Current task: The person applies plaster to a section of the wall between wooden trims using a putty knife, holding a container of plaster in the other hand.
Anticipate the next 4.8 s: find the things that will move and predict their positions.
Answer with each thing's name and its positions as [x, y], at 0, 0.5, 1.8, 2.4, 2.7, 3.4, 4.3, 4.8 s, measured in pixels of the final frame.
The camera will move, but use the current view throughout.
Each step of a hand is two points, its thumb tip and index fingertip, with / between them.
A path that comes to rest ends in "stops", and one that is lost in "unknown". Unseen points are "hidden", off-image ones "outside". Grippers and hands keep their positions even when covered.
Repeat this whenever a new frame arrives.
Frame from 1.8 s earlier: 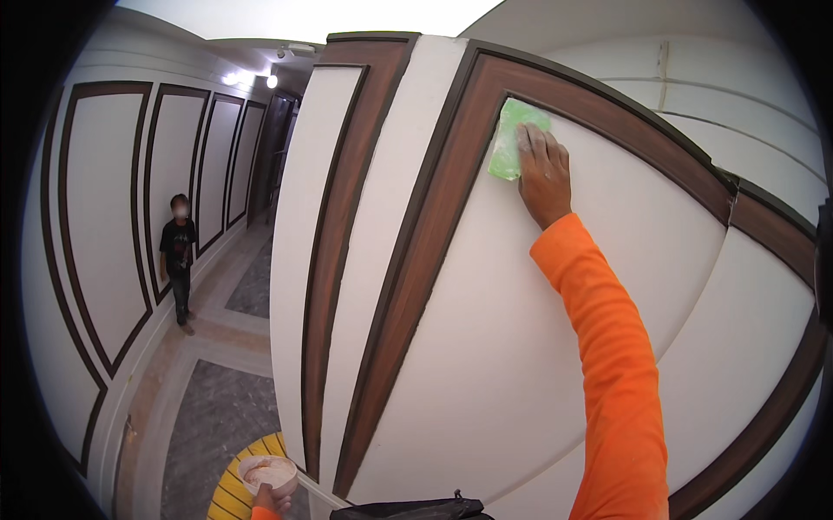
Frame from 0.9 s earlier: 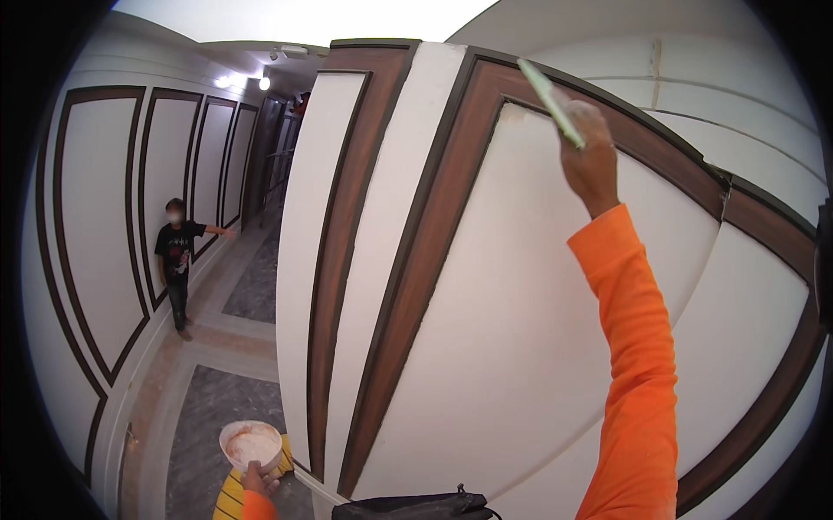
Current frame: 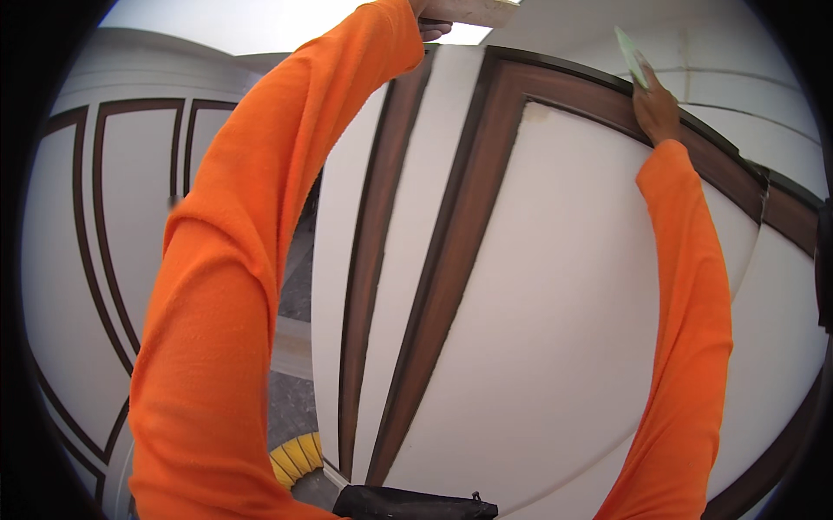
green plastic putty knife: [631, 58] [636, 57] [545, 141] [540, 128] [539, 126] [551, 132] [555, 139] [548, 123]
round plaster container: [466, 9] [539, 29] [548, 30] [548, 26] [546, 27] hidden [558, 26] [558, 23]
left hand: outside/[433, 8] outside/[491, 7] [506, 2]/[498, 16] outside/[495, 10] outside/[494, 9] unknown
right hand: [636, 74]/[637, 51] [638, 73]/[639, 54] [561, 157]/[547, 126] [564, 139]/[542, 121] [565, 141]/[542, 125] [575, 150]/[546, 117] [575, 156]/[550, 125] [568, 140]/[543, 110]

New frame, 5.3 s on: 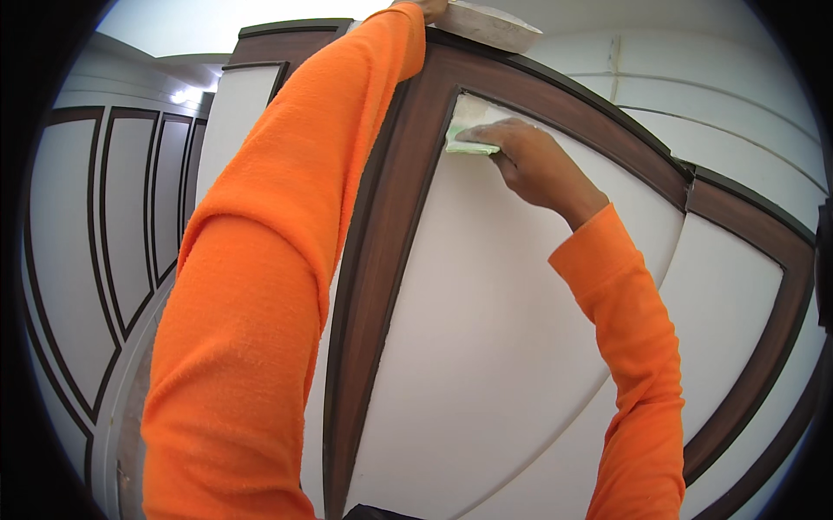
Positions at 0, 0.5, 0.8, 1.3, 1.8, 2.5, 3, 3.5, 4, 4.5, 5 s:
green plastic putty knife: [472, 138] [523, 113] [516, 111] [511, 107] [485, 148] [478, 135] [482, 163] [558, 180] [512, 175] [483, 146] [480, 139]
right hand: [501, 152]/[469, 137] [517, 112]/[507, 115] [511, 111]/[502, 114] [505, 111]/[500, 114] [506, 167]/[480, 132] [495, 150]/[481, 126] [496, 194]/[480, 171] [541, 161]/[563, 148] [520, 189]/[509, 150] [499, 164]/[482, 128] [500, 162]/[479, 125]

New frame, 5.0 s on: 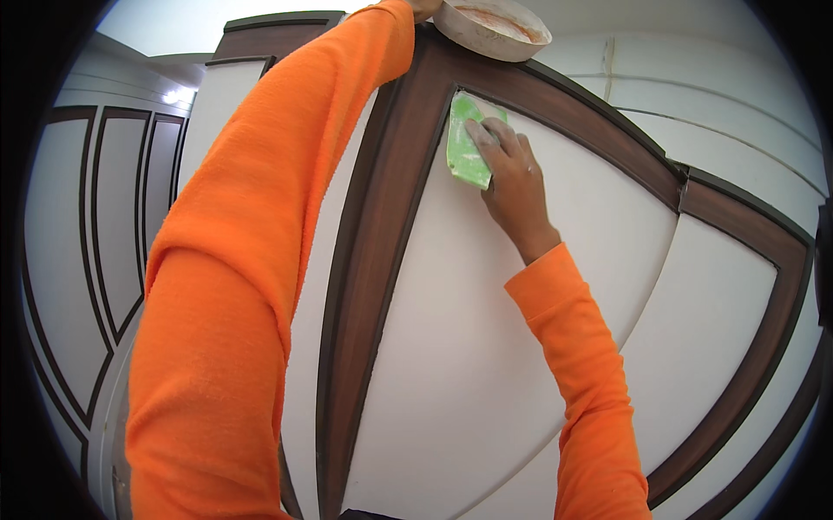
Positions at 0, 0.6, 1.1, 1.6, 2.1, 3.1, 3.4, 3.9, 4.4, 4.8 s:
green plastic putty knife: [474, 140] [482, 150] [509, 133] [496, 125] [548, 152] [504, 122] [488, 110] [543, 134] [522, 138] [507, 132]
right hand: [493, 163]/[473, 126] [502, 175]/[489, 132] [514, 141]/[503, 147] [490, 131]/[481, 133] [552, 153]/[545, 152] [497, 129]/[500, 118] [490, 112]/[513, 83] [534, 135]/[550, 112] [519, 136]/[534, 114] [497, 147]/[501, 103]

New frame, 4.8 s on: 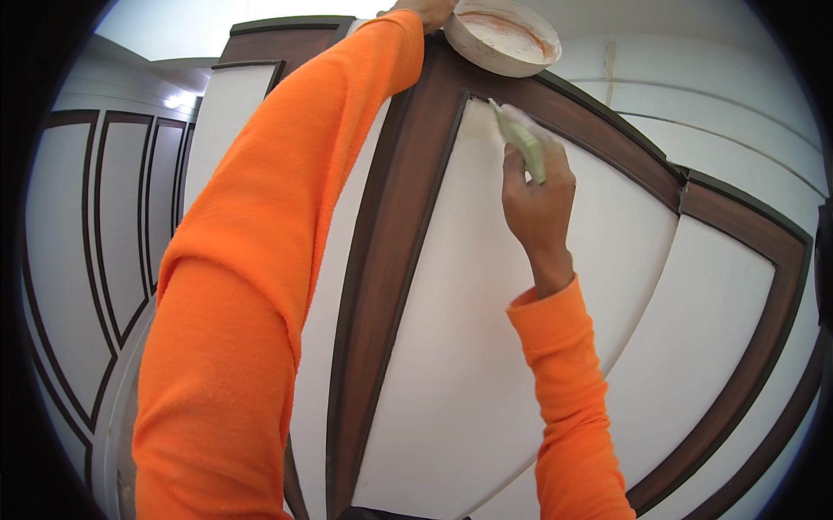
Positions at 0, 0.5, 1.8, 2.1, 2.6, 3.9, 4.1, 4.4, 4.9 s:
green plastic putty knife: [521, 140] [493, 151] [495, 150] [492, 144] [495, 147] [509, 150] [511, 155] [501, 159] [490, 141]
left hand: outside/[428, 11] outside/[435, 16] outside/[428, 15] outside/[432, 15] outside/[429, 14] outside/[439, 24] stops
right hand: [511, 154]/[515, 112] [501, 174]/[481, 136] [502, 177]/[481, 136] [501, 169]/[479, 131] [508, 167]/[484, 133] [522, 175]/[497, 141] [525, 177]/[502, 142] [514, 184]/[490, 146] [506, 165]/[479, 128]

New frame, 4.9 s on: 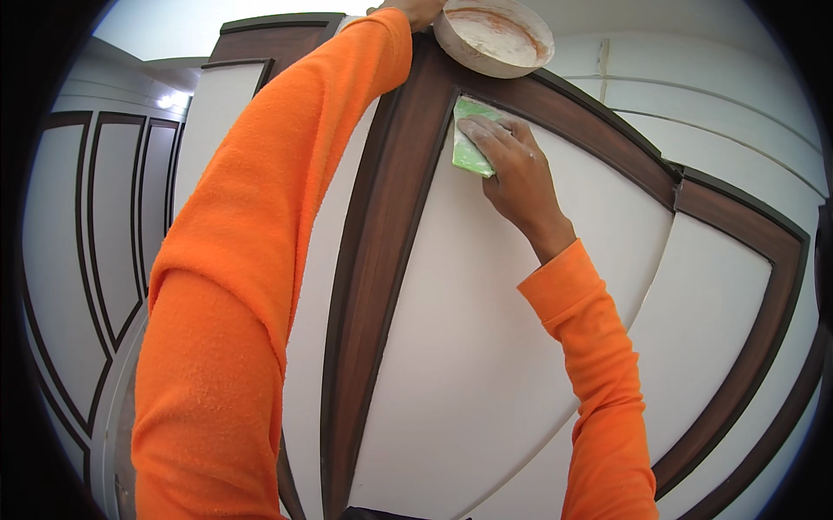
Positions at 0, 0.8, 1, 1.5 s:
green plastic putty knife: [475, 136] [507, 159] [501, 151] [541, 155]
round plaster container: [495, 36] [481, 38] [486, 41] [477, 49]
left hand: outside/[420, 14] outside/[407, 5] outside/[408, 5] outside
right hand: [491, 161]/[463, 123] [511, 163]/[505, 159] [501, 154]/[496, 154] [528, 165]/[529, 158]

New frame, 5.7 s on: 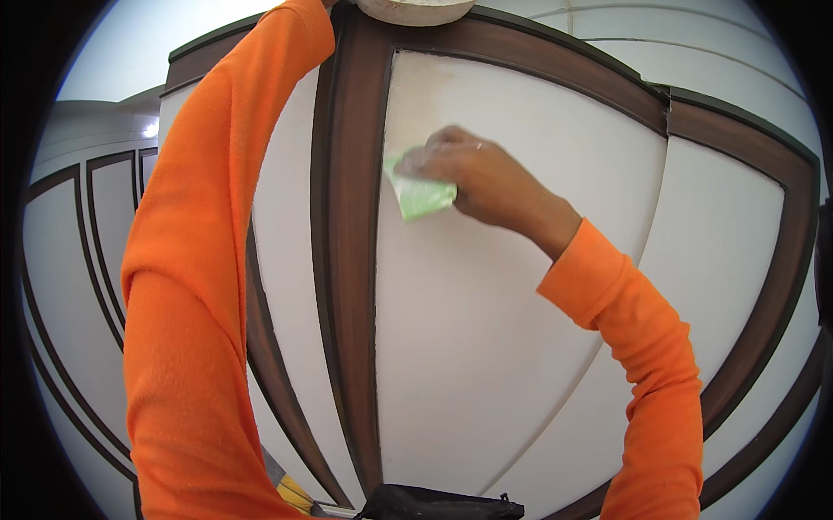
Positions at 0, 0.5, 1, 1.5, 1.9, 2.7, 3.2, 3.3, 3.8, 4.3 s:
green plastic putty knife: [419, 183] [419, 155] [430, 94] [434, 93] [442, 112] [430, 185] [422, 65] [422, 74] [432, 173] [429, 118]
right hand: [446, 169]/[408, 161] [447, 154]/[410, 149] [453, 104]/[418, 89] [461, 97]/[421, 80] [468, 120]/[423, 97] [441, 181]/[422, 168] [432, 73]/[418, 59] [439, 78]/[419, 65] [457, 168]/[418, 149] [454, 122]/[418, 106]

